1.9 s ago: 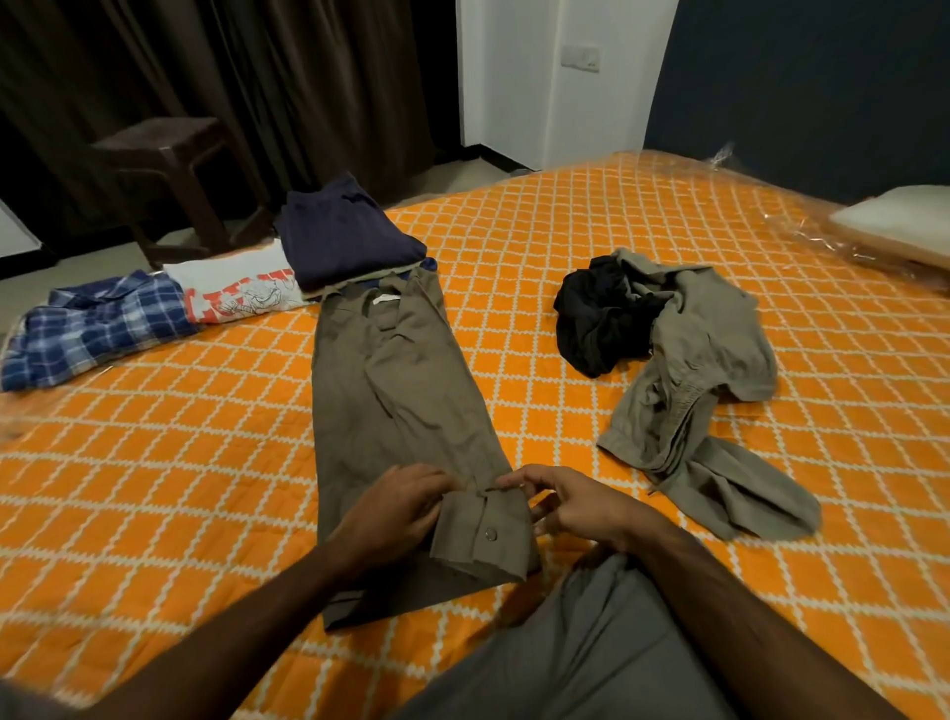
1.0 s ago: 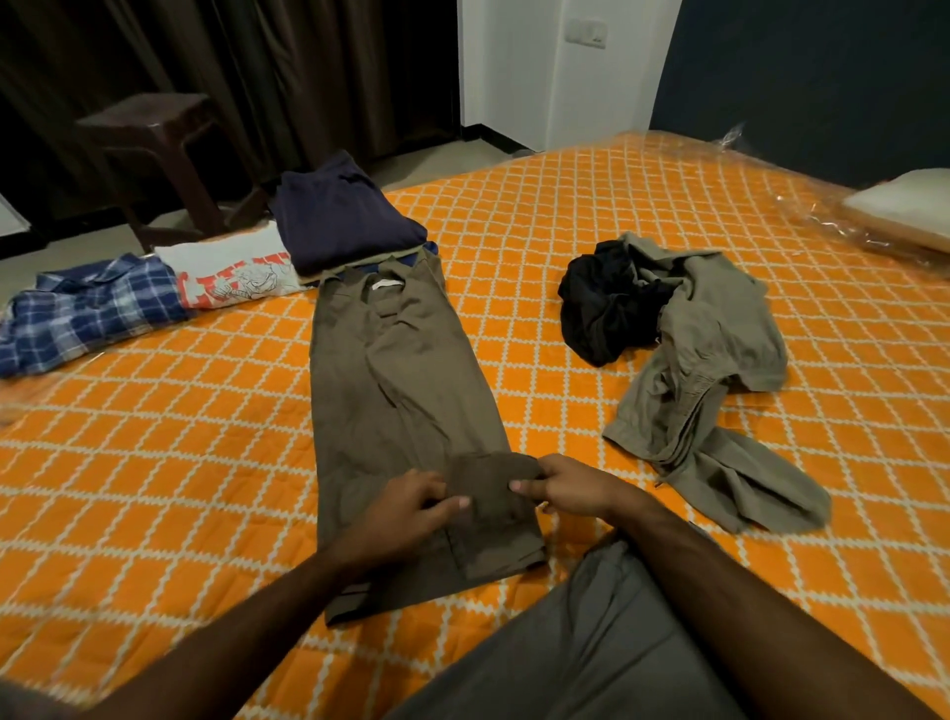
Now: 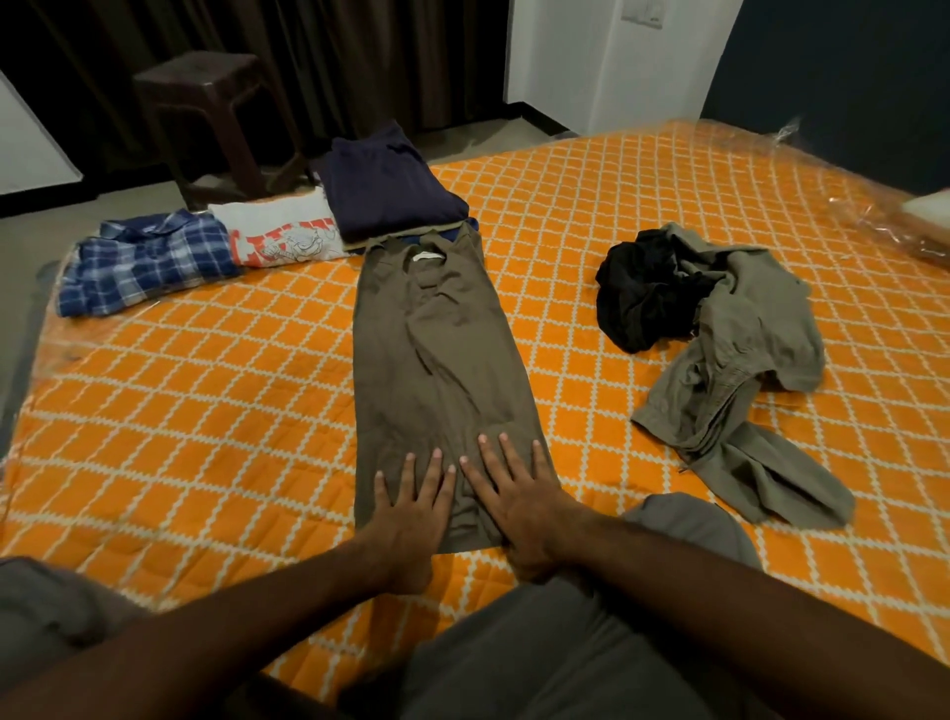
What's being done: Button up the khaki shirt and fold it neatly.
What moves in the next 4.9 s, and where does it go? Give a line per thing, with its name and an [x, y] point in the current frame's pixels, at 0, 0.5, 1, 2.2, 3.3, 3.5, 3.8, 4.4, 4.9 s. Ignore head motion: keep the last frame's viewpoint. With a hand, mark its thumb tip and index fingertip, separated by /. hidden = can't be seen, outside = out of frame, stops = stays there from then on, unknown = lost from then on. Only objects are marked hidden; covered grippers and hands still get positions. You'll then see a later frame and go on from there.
khaki button-up shirt: [441, 386] [439, 376] [434, 418] [439, 381] [439, 432] [440, 434] [437, 434] [443, 420] [442, 414]
left hand: [421, 557]/[449, 462] [419, 493]/[439, 449] [404, 547]/[389, 551] [406, 490]/[418, 408] [421, 362]/[415, 327] [434, 392]/[408, 341] [415, 355]/[410, 348] [399, 295]/[393, 295] [386, 277]/[391, 295]
right hand: [507, 545]/[469, 451] [493, 508]/[482, 436] [491, 524]/[490, 520] [460, 497]/[442, 409] [462, 356]/[460, 323] [452, 388]/[461, 334] [454, 364]/[463, 336] [459, 297]/[470, 290] [488, 271]/[489, 299]

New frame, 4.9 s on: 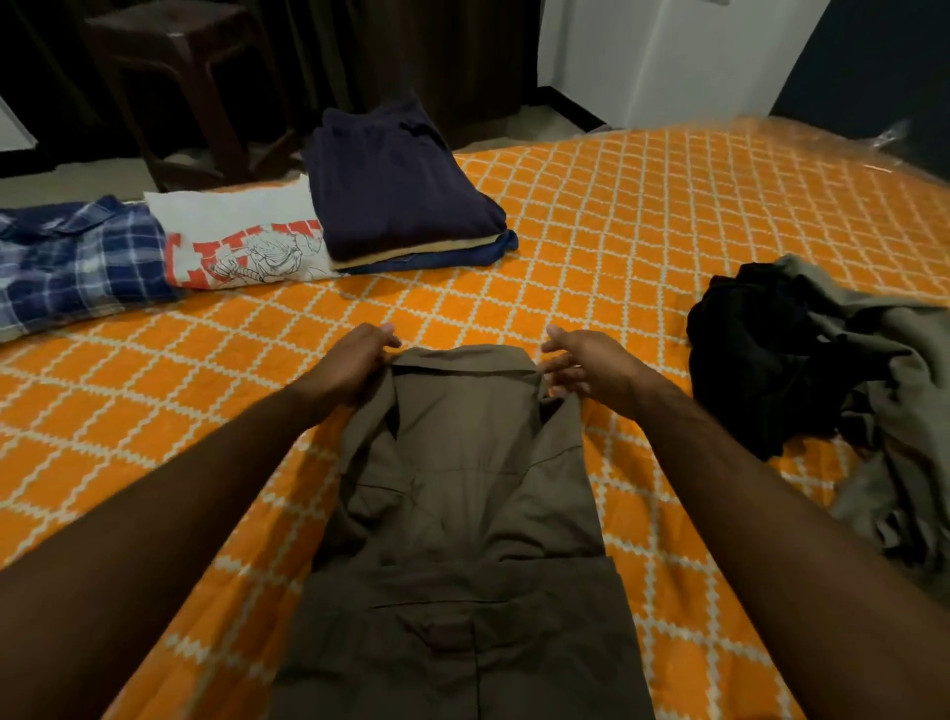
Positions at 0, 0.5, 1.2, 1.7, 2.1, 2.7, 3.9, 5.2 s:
khaki button-up shirt: [468, 542] [464, 558] [470, 549] [466, 545] [463, 542] [473, 541] [442, 558] [458, 565]
left hand: [391, 322]/[397, 347] [398, 426]/[374, 432] [556, 410]/[509, 408] [508, 406]/[503, 396] [527, 449]/[523, 444] [524, 414]/[503, 382] [413, 450]/[379, 484] [373, 422]/[376, 436]
right hand: [545, 323]/[541, 361] [510, 419]/[531, 396] [553, 408]/[527, 393] [537, 405]/[540, 390] [526, 394]/[540, 385] [520, 396]/[536, 391] [398, 383]/[404, 389] [420, 495]/[461, 492]

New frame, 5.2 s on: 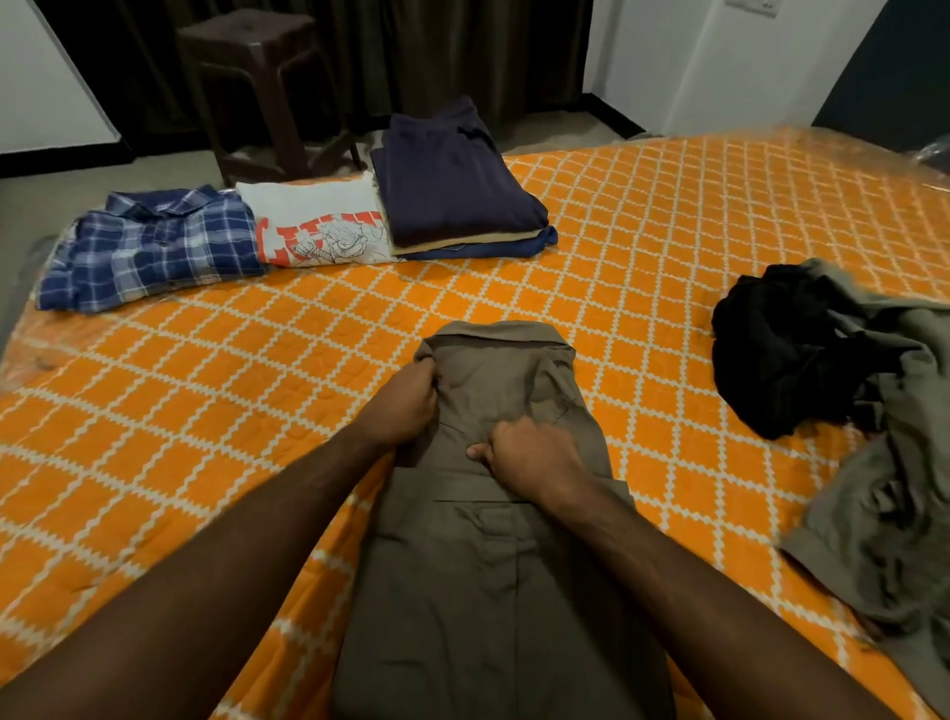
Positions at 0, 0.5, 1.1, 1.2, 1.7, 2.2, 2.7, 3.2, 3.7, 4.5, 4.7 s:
khaki button-up shirt: [497, 505] [505, 514] [516, 511] [527, 473] [507, 419] [512, 416] [394, 331] [478, 509] [472, 488] stops
left hand: [429, 382]/[431, 394] outside/[443, 573] [408, 554]/[416, 569] [428, 452]/[446, 458] [444, 356]/[410, 352] [455, 425]/[456, 402] [567, 285]/[542, 334] [454, 430]/[480, 431] [419, 569]/[387, 553] [325, 536]/[310, 540] [318, 538]/[301, 543]
right hand: [469, 441]/[503, 445] outside/[520, 635] [597, 557]/[566, 540] [606, 439]/[571, 434] [459, 447]/[474, 391] [462, 429]/[467, 386] [512, 286]/[453, 306] [567, 429]/[580, 443] [483, 582]/[503, 492] [484, 578]/[483, 496] [408, 521]/[368, 486]

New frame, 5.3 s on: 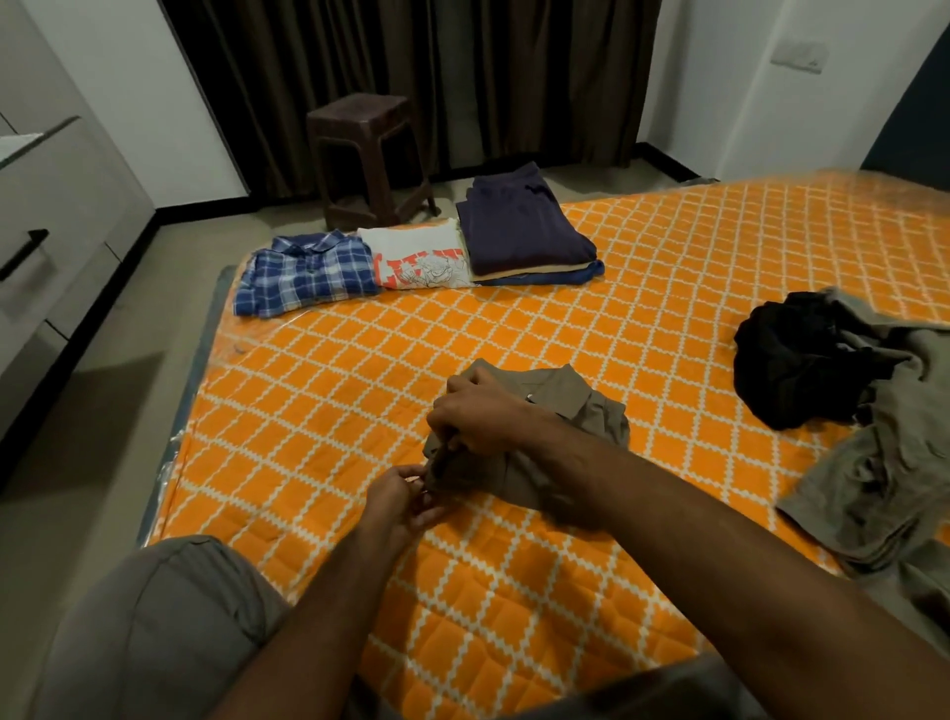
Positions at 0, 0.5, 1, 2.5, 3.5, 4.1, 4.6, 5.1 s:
khaki button-up shirt: [530, 442] [532, 440] [532, 435] [531, 443] [517, 443] [323, 248] [291, 248] [295, 265]
left hand: [412, 485]/[428, 473] [431, 479]/[431, 450] [440, 468]/[445, 440] [456, 390]/[452, 404] [483, 422]/[475, 425] [279, 238]/[277, 241] [265, 235]/[244, 225] [301, 271]/[288, 259]
right hand: [452, 439]/[445, 436] [443, 434]/[439, 435] [443, 466]/[440, 441] [604, 426]/[608, 414] [559, 421]/[565, 420] [372, 232]/[389, 225] [317, 207]/[327, 198] [308, 266]/[321, 250]

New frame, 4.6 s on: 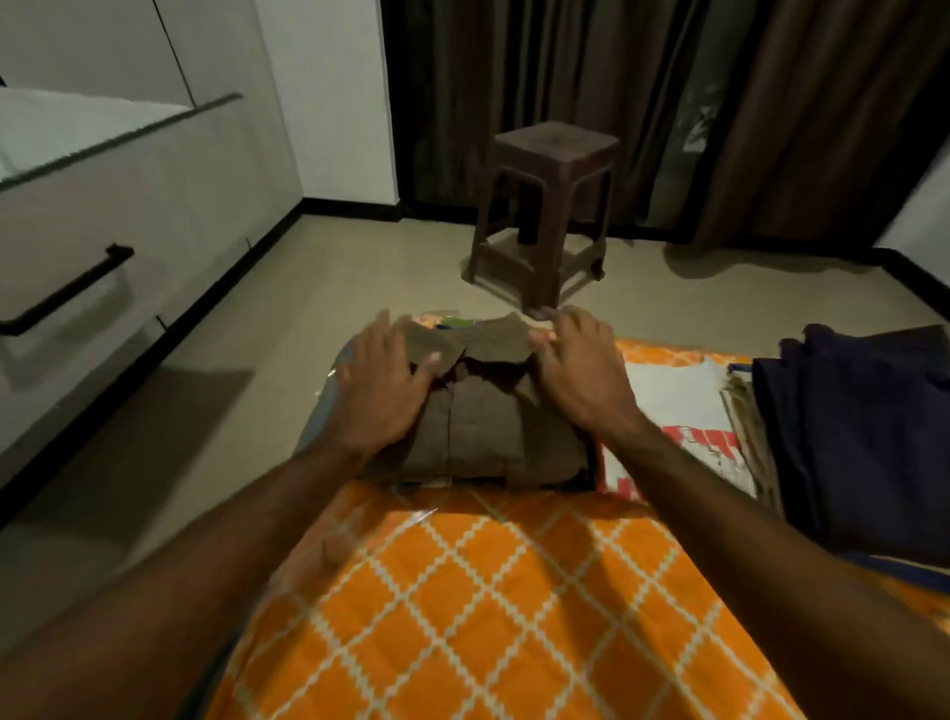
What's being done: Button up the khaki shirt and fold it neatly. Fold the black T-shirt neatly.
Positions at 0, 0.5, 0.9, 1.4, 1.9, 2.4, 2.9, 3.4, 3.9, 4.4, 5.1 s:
left hand: [431, 350]/[401, 317] [464, 412]/[446, 373] [678, 669]/[623, 587] outside unknown
right hand: [535, 330]/[549, 308] [482, 416]/[502, 378] outside/[749, 686] outside unknown

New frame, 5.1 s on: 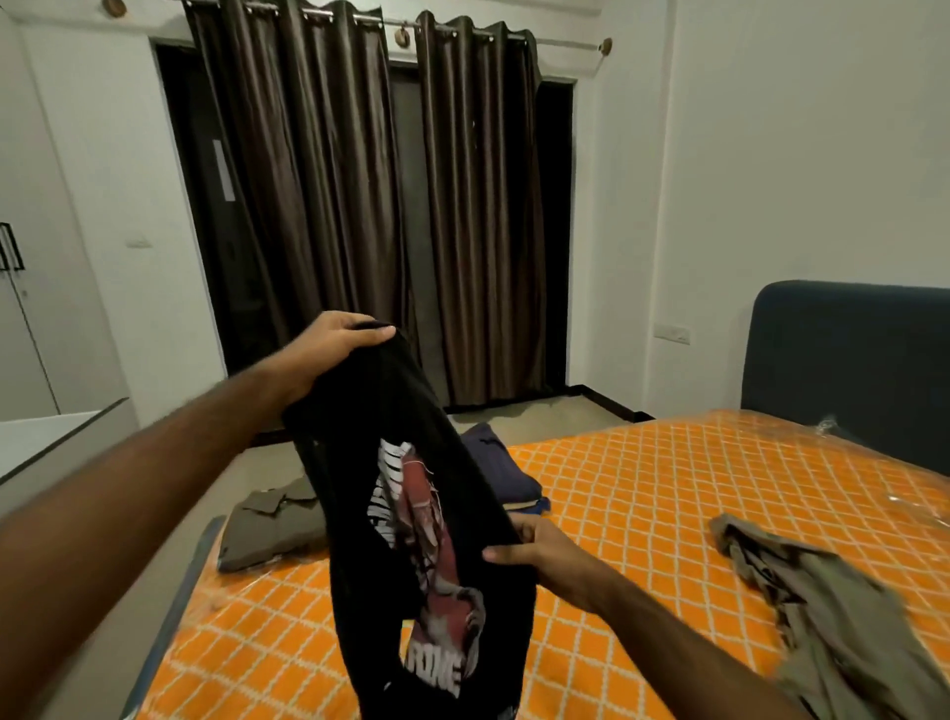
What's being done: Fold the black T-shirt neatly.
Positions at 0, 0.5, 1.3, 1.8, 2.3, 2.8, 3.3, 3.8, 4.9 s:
black printed T-shirt: [423, 542] [469, 568] [504, 394] [486, 582] [484, 682] [490, 689] [492, 665] [490, 632] [480, 637]
left hand: [394, 334]/[401, 339] [350, 437]/[343, 425] [362, 311]/[356, 313] [305, 669]/[320, 643] outside outside [308, 687]/[344, 672] [344, 697]/[328, 637] [402, 700]/[415, 668]
right hand: [482, 561]/[473, 539] [635, 534]/[629, 524] [668, 351]/[644, 338] [685, 660]/[648, 649] outside outside outside [650, 682]/[657, 625] [551, 710]/[556, 678]

